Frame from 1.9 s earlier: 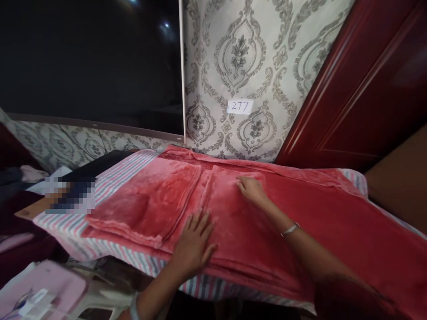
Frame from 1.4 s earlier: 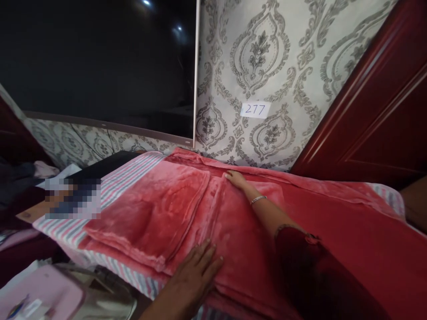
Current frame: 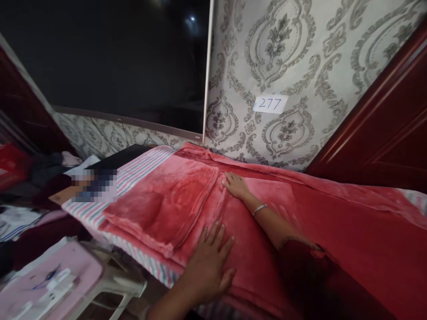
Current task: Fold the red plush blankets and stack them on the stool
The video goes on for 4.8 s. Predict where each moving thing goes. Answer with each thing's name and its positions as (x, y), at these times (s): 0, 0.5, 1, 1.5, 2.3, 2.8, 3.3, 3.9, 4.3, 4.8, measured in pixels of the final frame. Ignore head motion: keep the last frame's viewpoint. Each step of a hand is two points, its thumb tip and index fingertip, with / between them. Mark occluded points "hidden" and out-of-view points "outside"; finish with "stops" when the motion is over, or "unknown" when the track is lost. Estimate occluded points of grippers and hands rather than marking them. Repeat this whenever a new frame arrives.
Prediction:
folded red plush blanket: (208, 215) (208, 215) (208, 215) (208, 215) (205, 211) (198, 211) (214, 212) (252, 220) (250, 216) (251, 217)
left hand: (231, 272)/(236, 241) (186, 234)/(184, 213) (193, 252)/(197, 230) (125, 214)/(123, 201) (128, 206)/(123, 211) (149, 206)/(152, 190) (185, 226)/(195, 205) (234, 241)/(235, 227) (222, 235)/(212, 214) (225, 237)/(212, 214)
right hand: (224, 181)/(226, 173) (194, 182)/(196, 172) (197, 187)/(199, 176) (179, 221)/(181, 199) (161, 252)/(160, 226) unknown

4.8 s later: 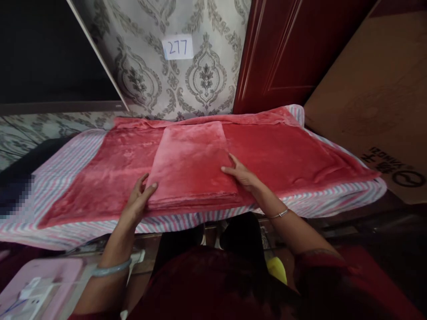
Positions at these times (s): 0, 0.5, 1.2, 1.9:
left hand: (159, 182)/(152, 174) (161, 185)/(153, 176) (165, 200)/(168, 199) (188, 194)/(200, 192)
right hand: (221, 165)/(224, 151) (225, 174)/(232, 158) (228, 176)/(231, 161) (231, 168)/(230, 156)

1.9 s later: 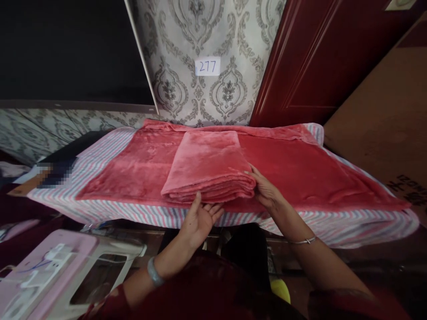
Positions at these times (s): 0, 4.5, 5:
left hand: (200, 189)/(210, 190) (173, 162)/(169, 161) (173, 173)/(170, 167)
right hand: (242, 172)/(242, 162) (256, 169)/(251, 168) (251, 179)/(257, 169)

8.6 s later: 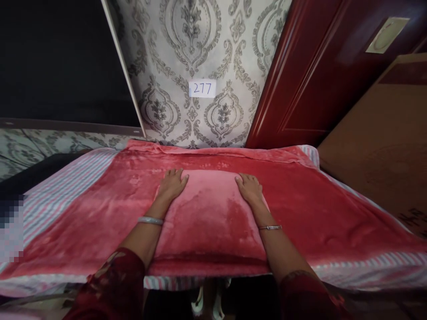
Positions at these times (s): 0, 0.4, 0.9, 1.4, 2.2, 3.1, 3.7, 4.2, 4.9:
left hand: (186, 175)/(182, 169) (188, 173)/(180, 163) (219, 262)/(226, 234) (215, 263)/(226, 237) (190, 258)/(189, 232) (194, 254)/(195, 228) (219, 259)/(227, 233) (218, 254)/(227, 231) (253, 267)/(263, 241)
right hand: (237, 177)/(238, 175) (237, 176)/(240, 171) (204, 202)/(196, 188) (208, 183)/(205, 172) (168, 195)/(163, 182) (188, 205)/(180, 192) (205, 188)/(200, 175) (208, 185)/(204, 172) (233, 182)/(230, 172)

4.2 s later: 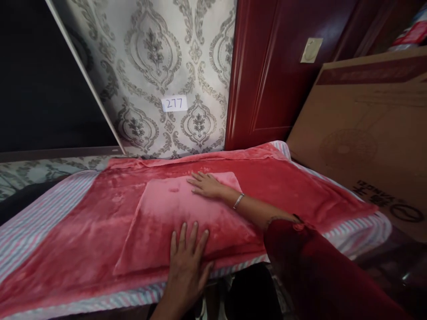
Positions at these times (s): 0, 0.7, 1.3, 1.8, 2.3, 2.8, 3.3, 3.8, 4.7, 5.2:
left hand: (204, 256)/(208, 231) (239, 262)/(244, 235) (232, 270)/(229, 239) (156, 274)/(153, 252) (157, 274)/(154, 251) (159, 254)/(167, 228) (207, 220)/(215, 205) (202, 186)/(203, 176) (239, 218)/(248, 207) (233, 181)/(233, 173)
right hand: (191, 192)/(187, 180) (215, 185)/(213, 176) (211, 190)/(206, 179) (150, 265)/(133, 251) (156, 218)/(149, 204) (173, 278)/(159, 251) (174, 281)/(163, 250) (174, 277)/(163, 247) (221, 250)/(221, 227) (220, 252)/(223, 226)

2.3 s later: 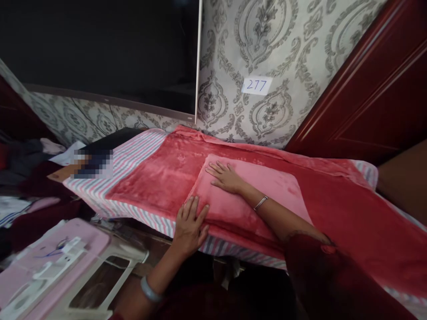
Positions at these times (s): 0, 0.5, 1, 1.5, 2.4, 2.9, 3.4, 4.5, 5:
left hand: (206, 223)/(208, 206) (221, 209)/(230, 192) (257, 203)/(267, 194) (255, 172)/(256, 164) (293, 216)/(304, 211) (290, 180)/(290, 173) (294, 182)/(296, 171) (218, 195)/(216, 179) (247, 234)/(252, 210)
right hand: (209, 182)/(205, 168) (225, 232)/(215, 207) (224, 234)/(218, 208) (225, 231)/(219, 206) (265, 234)/(271, 215) (266, 235)/(276, 215) (269, 236)/(275, 217) (273, 219)/(273, 202) (246, 233)/(247, 212)

